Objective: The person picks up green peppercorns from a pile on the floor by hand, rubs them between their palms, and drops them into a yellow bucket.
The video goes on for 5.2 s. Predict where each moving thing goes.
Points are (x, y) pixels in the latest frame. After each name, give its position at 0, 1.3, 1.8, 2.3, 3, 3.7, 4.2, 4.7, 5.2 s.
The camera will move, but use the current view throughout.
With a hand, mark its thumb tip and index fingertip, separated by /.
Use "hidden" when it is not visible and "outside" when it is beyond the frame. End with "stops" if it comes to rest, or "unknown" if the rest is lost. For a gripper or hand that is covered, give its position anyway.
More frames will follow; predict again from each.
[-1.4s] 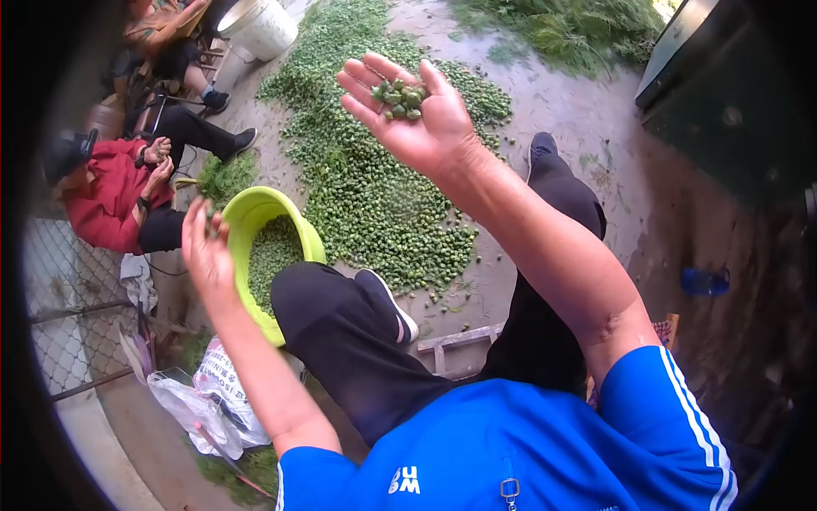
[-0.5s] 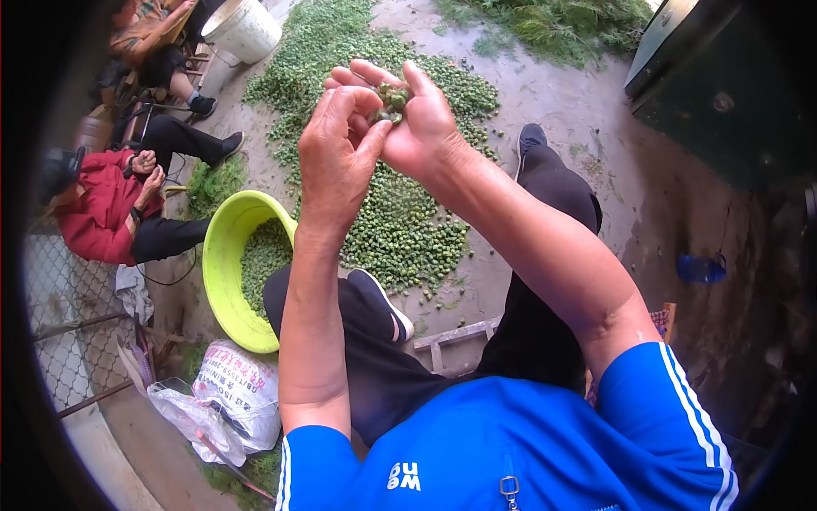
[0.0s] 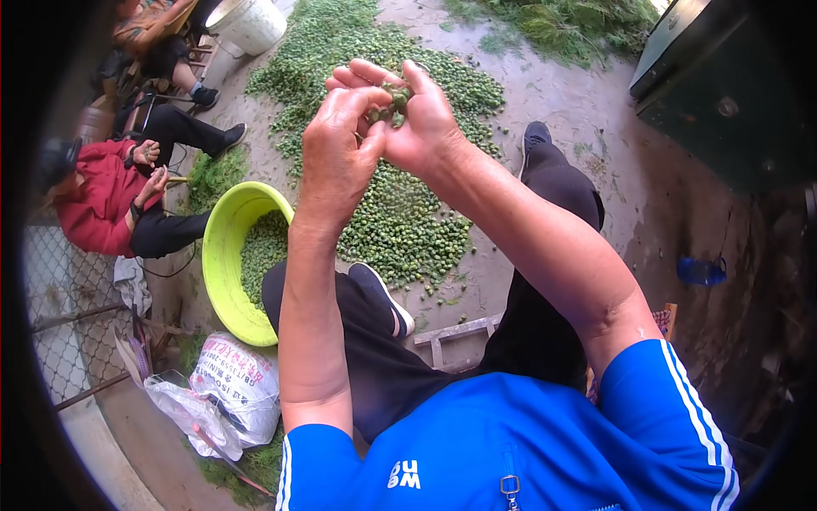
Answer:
handful of green peppercorns: (391, 105) (384, 102) (373, 113) (378, 98) (392, 96) (395, 93) (388, 97) (388, 104) (382, 103)
left hand: (380, 120)/(385, 100) (359, 101)/(361, 101) (536, 145)/(537, 143) (370, 104)/(359, 81) (295, 92)/(318, 99) (369, 102)/(369, 92) (365, 108)/(369, 94) (388, 117)/(383, 98) (370, 109)/(363, 99)
right hand: (409, 65)/(350, 64) (403, 66)/(346, 68) (388, 79)/(345, 82) (403, 58)/(343, 61) (406, 56)/(347, 55) (412, 57)/(352, 56) (410, 58)/(349, 67) (408, 66)/(341, 74) (405, 60)/(340, 74)

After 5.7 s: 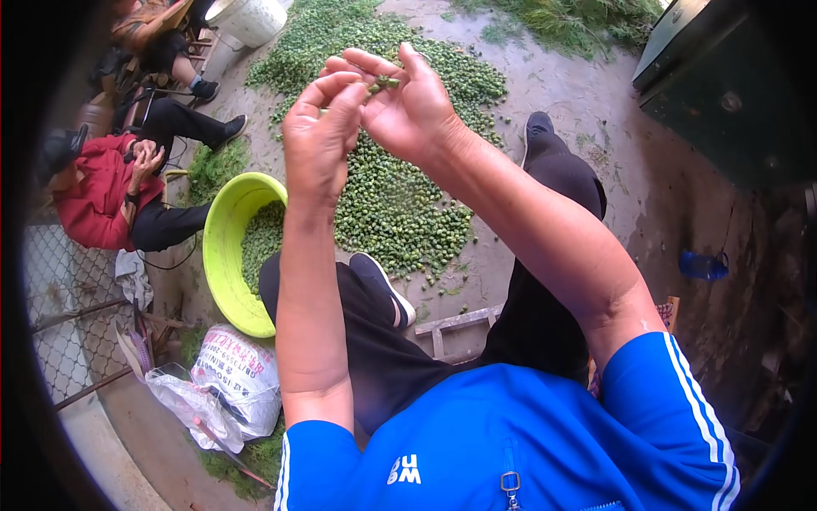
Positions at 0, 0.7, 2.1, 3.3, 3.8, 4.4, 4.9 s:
handful of green peppercorns: (382, 84) (380, 86) (327, 119) (218, 199) hidden hidden hidden
left hand: (356, 88)/(354, 78) (354, 94)/(352, 81) (339, 89)/(341, 72) (194, 174)/(213, 158) (169, 264)/(182, 256) (364, 190)/(358, 185) (388, 267)/(395, 281)
right hand: (407, 48)/(345, 56) (404, 46)/(341, 53) (420, 39)/(351, 49) (405, 47)/(400, 46) (396, 59)/(394, 53) (419, 78)/(414, 67) (425, 121)/(420, 95)

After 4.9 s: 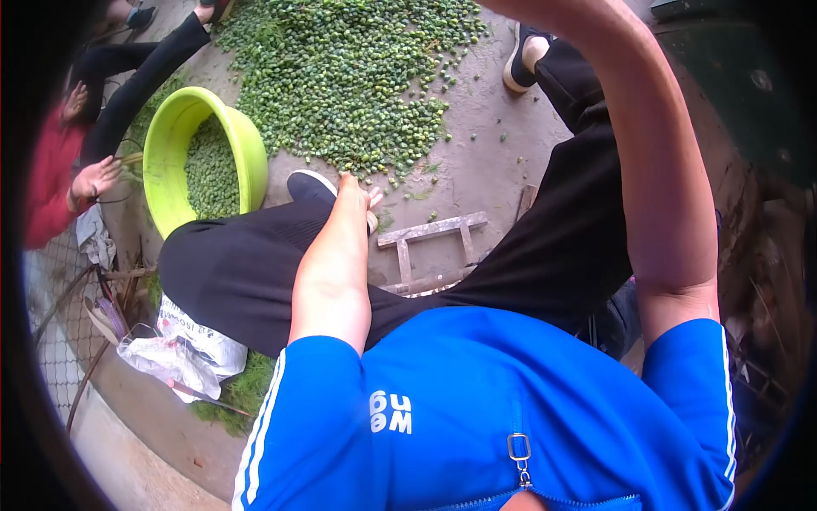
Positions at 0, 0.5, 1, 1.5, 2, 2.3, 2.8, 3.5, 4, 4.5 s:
handful of green peppercorns: hidden (353, 142) (285, 35) outside outside outside outside outside outside outside
left hand: (344, 171)/(354, 185) (330, 129)/(347, 128) (240, 39)/(275, 19) unknown

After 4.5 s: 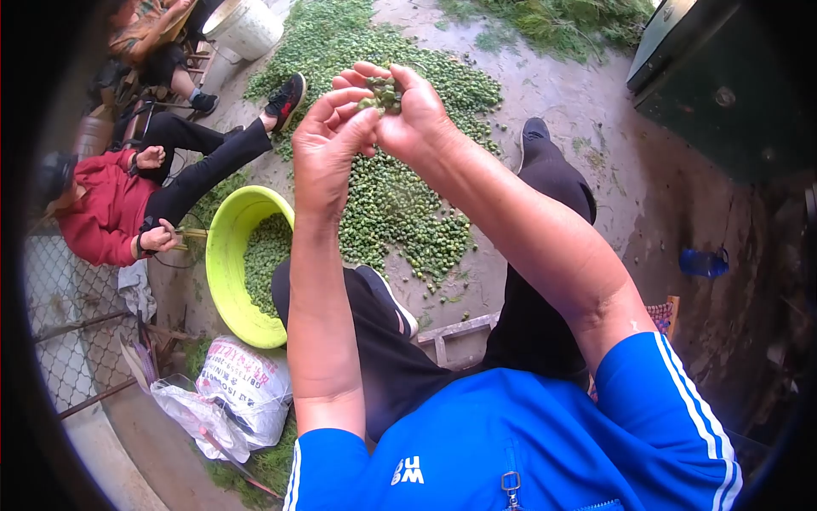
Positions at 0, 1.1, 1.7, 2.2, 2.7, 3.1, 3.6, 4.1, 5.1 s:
handful of green peppercorns: (383, 96) (372, 86) (384, 89) (371, 107) (374, 111) (376, 106) (388, 97) (385, 95) (381, 108)
small bunch of green peppercorns: hidden hidden hidden hidden hidden hidden (320, 111) (204, 200) hidden
left hand: (375, 116)/(372, 97) (176, 247)/(164, 242) (389, 112)/(373, 73) (380, 127)/(365, 100) (382, 128)/(368, 106) (374, 120)/(365, 107) (292, 104)/(310, 88) (185, 193)/(191, 185) (389, 122)/(379, 89)
right hand: (395, 69)/(355, 69) (401, 52)/(347, 51) (406, 59)/(355, 57) (388, 77)/(345, 79) (387, 78)/(349, 81) (391, 77)/(346, 77) (400, 67)/(364, 66) (393, 67)/(354, 61) (397, 71)/(346, 76)

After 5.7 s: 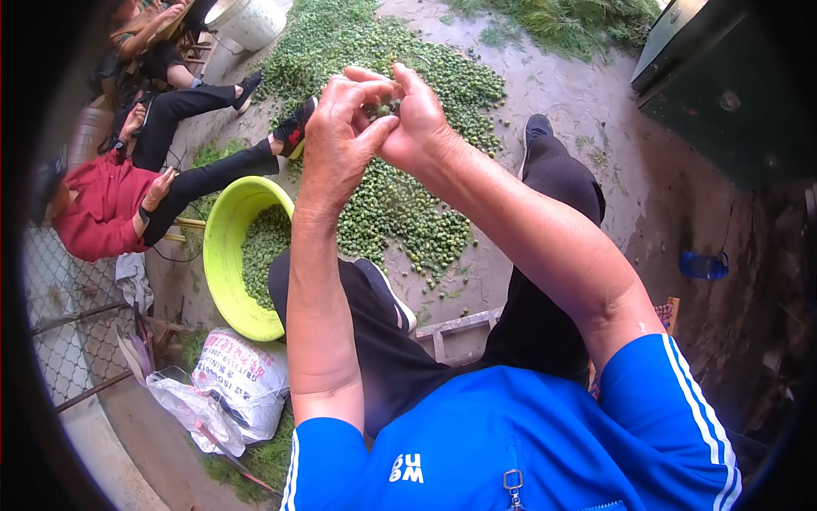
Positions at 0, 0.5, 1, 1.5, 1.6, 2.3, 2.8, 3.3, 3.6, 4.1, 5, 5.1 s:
left hand: (392, 124)/(387, 92) (382, 124)/(379, 87) (364, 104)/(363, 84) (316, 91)/(327, 74) (321, 89)/(332, 73) (401, 110)/(384, 82) (395, 109)/(386, 90) (396, 116)/(388, 104) (399, 111)/(394, 102) (367, 98)/(380, 87) (378, 108)/(372, 91) (363, 100)/(355, 87)
right hand: (398, 69)/(347, 73) (395, 67)/(345, 75) (392, 76)/(345, 85) (406, 61)/(356, 67) (404, 60)/(354, 68) (418, 48)/(355, 58) (417, 51)/(354, 58) (408, 48)/(348, 62) (409, 50)/(348, 64) (410, 55)/(355, 62) (408, 50)/(355, 62) (412, 55)/(362, 64)

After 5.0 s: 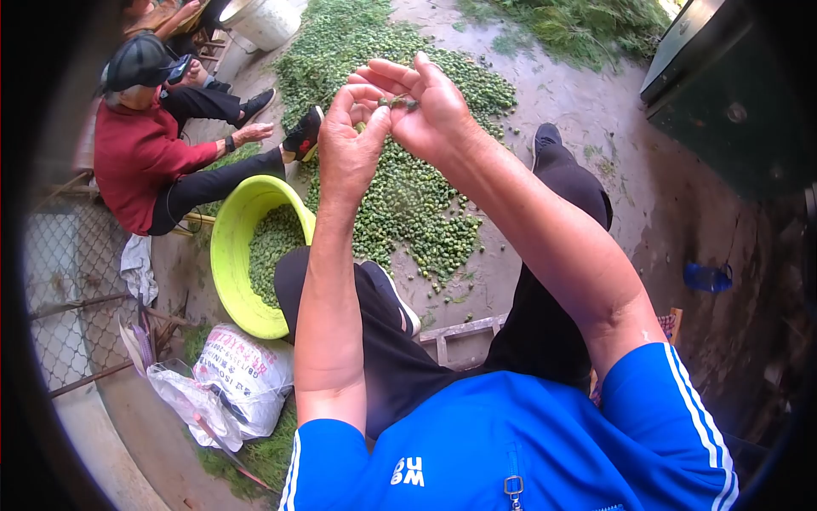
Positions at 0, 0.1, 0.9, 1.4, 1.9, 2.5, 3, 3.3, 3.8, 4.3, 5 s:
handful of green peppercorns: (400, 103) (405, 106) (391, 120) (384, 132) (378, 129) (381, 135) (383, 140) hidden hidden hidden hidden
left hand: (392, 112)/(386, 96) (378, 104)/(370, 91) (365, 112)/(367, 98) (358, 122)/(354, 121) (359, 109)/(356, 109) (496, 95)/(497, 85) (344, 124)/(379, 105) (291, 150)/(321, 139) (277, 194)/(273, 190) (379, 236)/(368, 236) (398, 205)/(385, 202)
right hand: (422, 56)/(370, 66) (426, 62)/(376, 69) (410, 60)/(354, 81) (382, 79)/(349, 98) (368, 95)/(361, 96) (366, 102)/(364, 103) (385, 58)/(343, 80) (427, 38)/(410, 38) (438, 73)/(421, 65) (467, 71)/(445, 70) (459, 85)/(439, 91)

